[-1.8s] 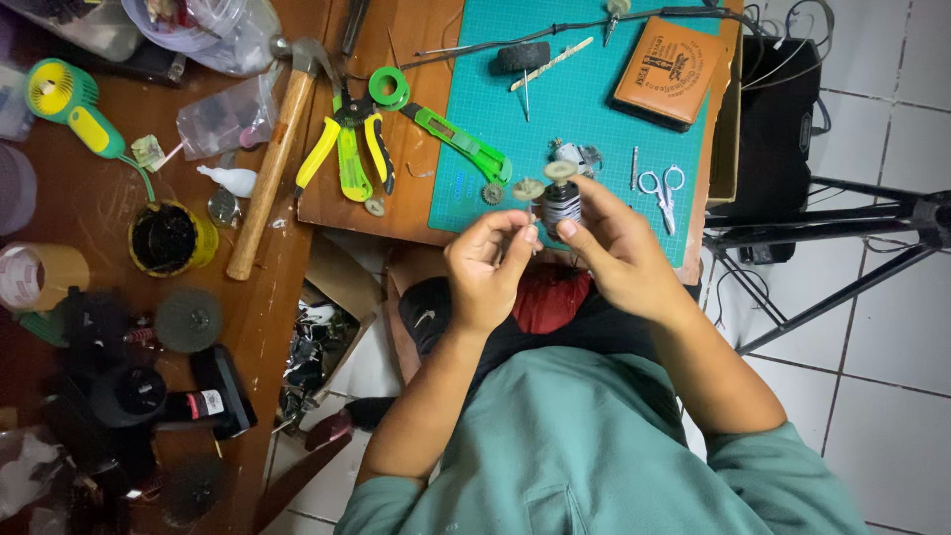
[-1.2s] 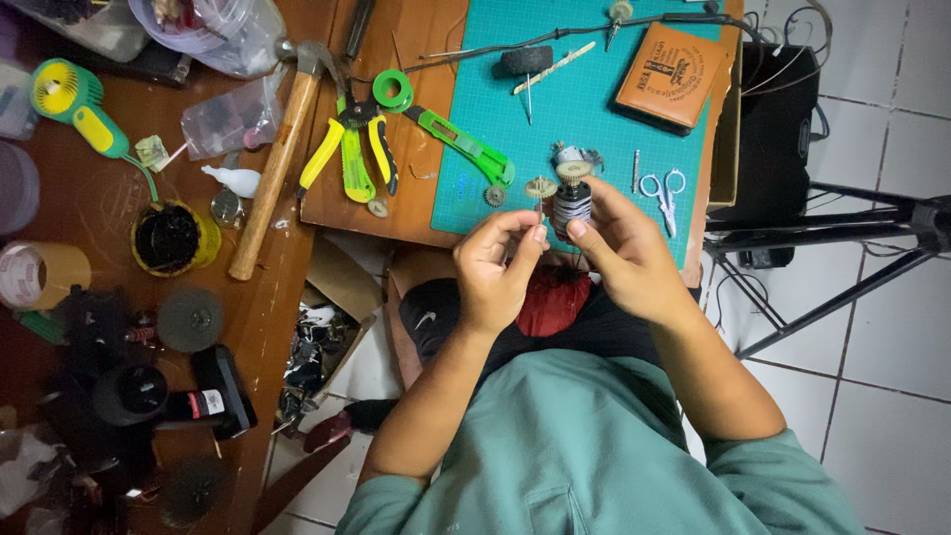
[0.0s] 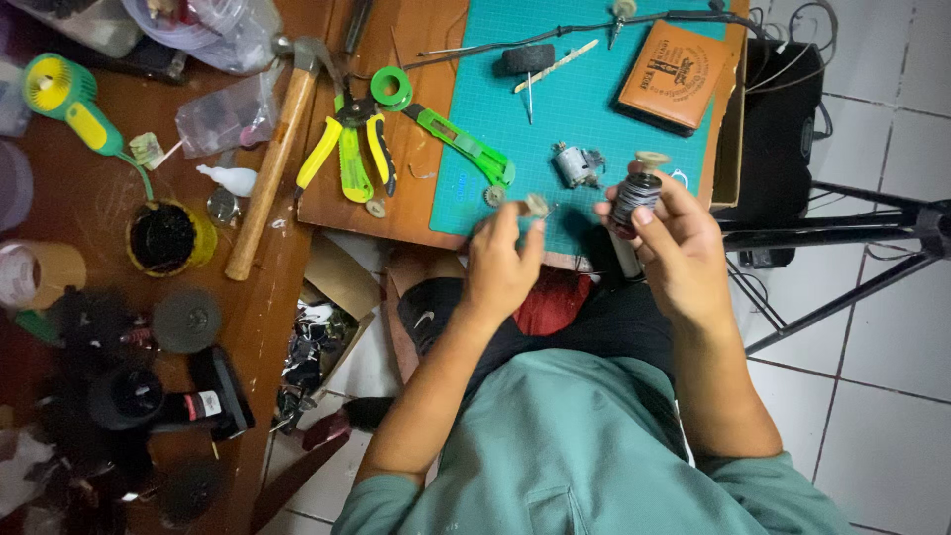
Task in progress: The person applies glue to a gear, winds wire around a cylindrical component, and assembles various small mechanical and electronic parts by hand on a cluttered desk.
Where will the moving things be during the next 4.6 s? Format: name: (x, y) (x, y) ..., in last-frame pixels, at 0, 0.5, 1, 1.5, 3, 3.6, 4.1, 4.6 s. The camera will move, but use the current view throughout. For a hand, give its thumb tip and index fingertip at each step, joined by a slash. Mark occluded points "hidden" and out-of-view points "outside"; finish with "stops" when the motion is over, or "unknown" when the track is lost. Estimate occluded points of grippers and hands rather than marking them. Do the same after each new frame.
wire-wrapped black cylindrical motor with gear: (636, 198) (629, 241) (609, 260) (599, 266) (497, 280) (565, 275) (572, 269) (577, 283)
beige gear on a thin metal shaft: (535, 208) (501, 218) (493, 263) (478, 301) (456, 306) (510, 284) (518, 272) (520, 276)
small thin metal tube: hidden (552, 227) (546, 271) (528, 283) (534, 364) (477, 366) (440, 332) (435, 325)
left hand: (533, 222)/(523, 212) (539, 241)/(544, 240) (534, 280)/(539, 278) (510, 297)/(508, 291) (515, 379)/(522, 373) (468, 385)/(475, 378) (447, 359)/(457, 351) (443, 339)/(452, 334)
right hand: (640, 210)/(632, 170) (598, 251)/(603, 229) (556, 275)/(573, 253) (550, 277)/(568, 259) (468, 311)/(474, 297) (518, 292)/(532, 269) (524, 283)/(541, 262) (525, 284)/(545, 269)

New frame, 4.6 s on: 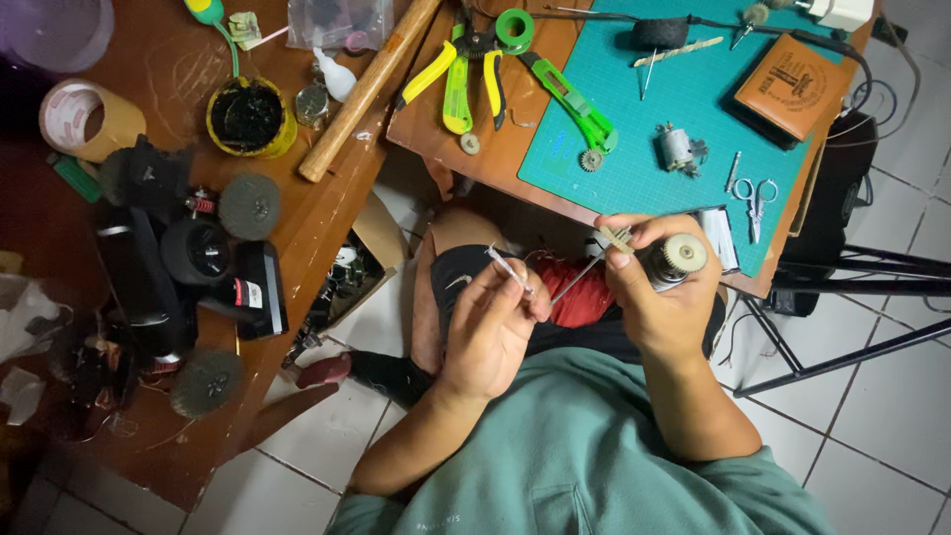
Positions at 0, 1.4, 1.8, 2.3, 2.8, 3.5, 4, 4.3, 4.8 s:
wire-wrapped black cylindrical motor with gear: (672, 262) (787, 282) (793, 277) (800, 278) (756, 279) (714, 236) (696, 234) stops
beige gear on a thin metal shaft: (612, 242) (751, 251) (757, 249) (765, 247) (726, 242) (683, 234) (673, 223) (673, 220) (680, 220)
small thin metal tube: (508, 269) (628, 275) (653, 245) (685, 251) (690, 250) hidden hidden hidden hidden
left hand: (513, 285)/(522, 283) (627, 283)/(631, 268) (638, 255)/(642, 242) (683, 256)/(690, 239) (683, 255)/(687, 240) (675, 249)/(675, 241) (664, 243)/(664, 228) stops
right hand: (615, 251)/(640, 241) (748, 257)/(769, 260) (751, 254)/(773, 258) (760, 251)/(781, 257) (709, 256)/(733, 254) (694, 257)/(713, 205) (680, 258)/(708, 208) stops

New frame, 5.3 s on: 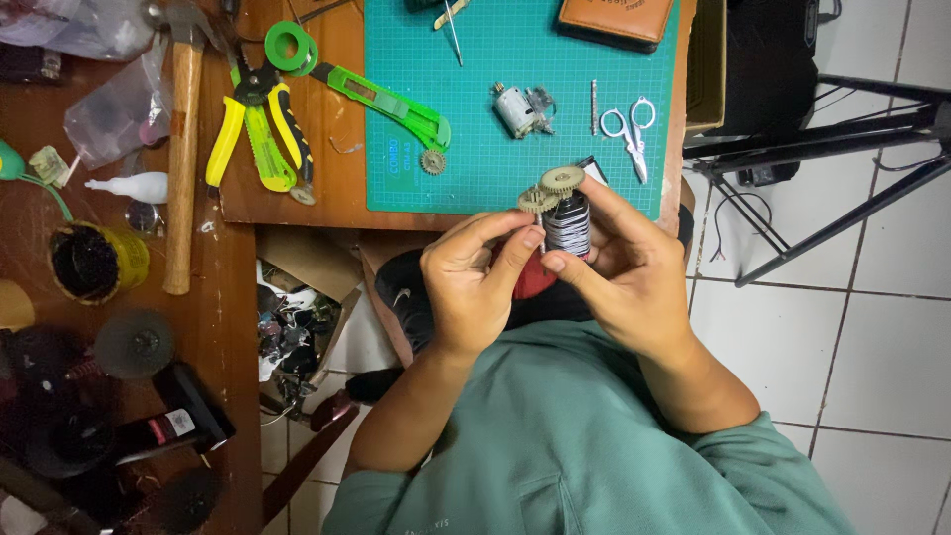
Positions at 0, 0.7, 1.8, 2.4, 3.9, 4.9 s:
wire-wrapped black cylindrical motor with gear: (566, 217) (566, 218) (557, 220) (555, 222) (556, 225) (548, 234)
beige gear on a thin metal shaft: (536, 202) (536, 203) (529, 204) (528, 206) (530, 214) (521, 231)
left hand: (534, 233)/(529, 216) (532, 231)/(528, 219) (525, 229)/(518, 219) (523, 233)/(516, 221) (519, 239)/(517, 229) (517, 248)/(518, 237)
right hand: (552, 259)/(577, 177) (551, 261)/(576, 176) (540, 262)/(564, 173) (537, 262)/(562, 173) (541, 264)/(560, 177) (526, 274)/(556, 198)

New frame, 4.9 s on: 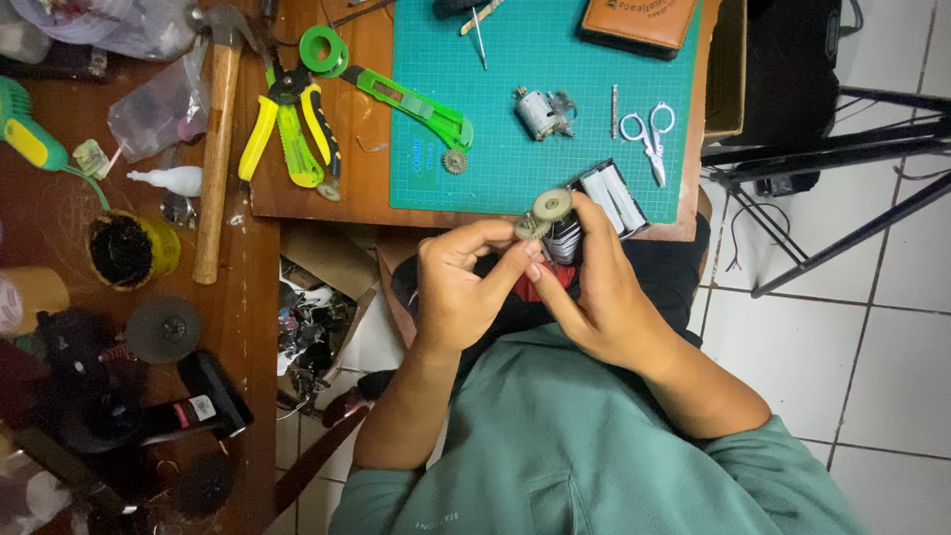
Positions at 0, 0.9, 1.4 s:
wire-wrapped black cylindrical motor with gear: (559, 230) (571, 262) (565, 255)
beige gear on a thin metal shaft: (532, 227) (545, 277) (534, 267)
left hand: (528, 243)/(529, 233) (544, 287)/(526, 269) (541, 282)/(528, 268)
right hand: (535, 269)/(567, 195) (550, 298)/(560, 235) (540, 292)/(556, 212)

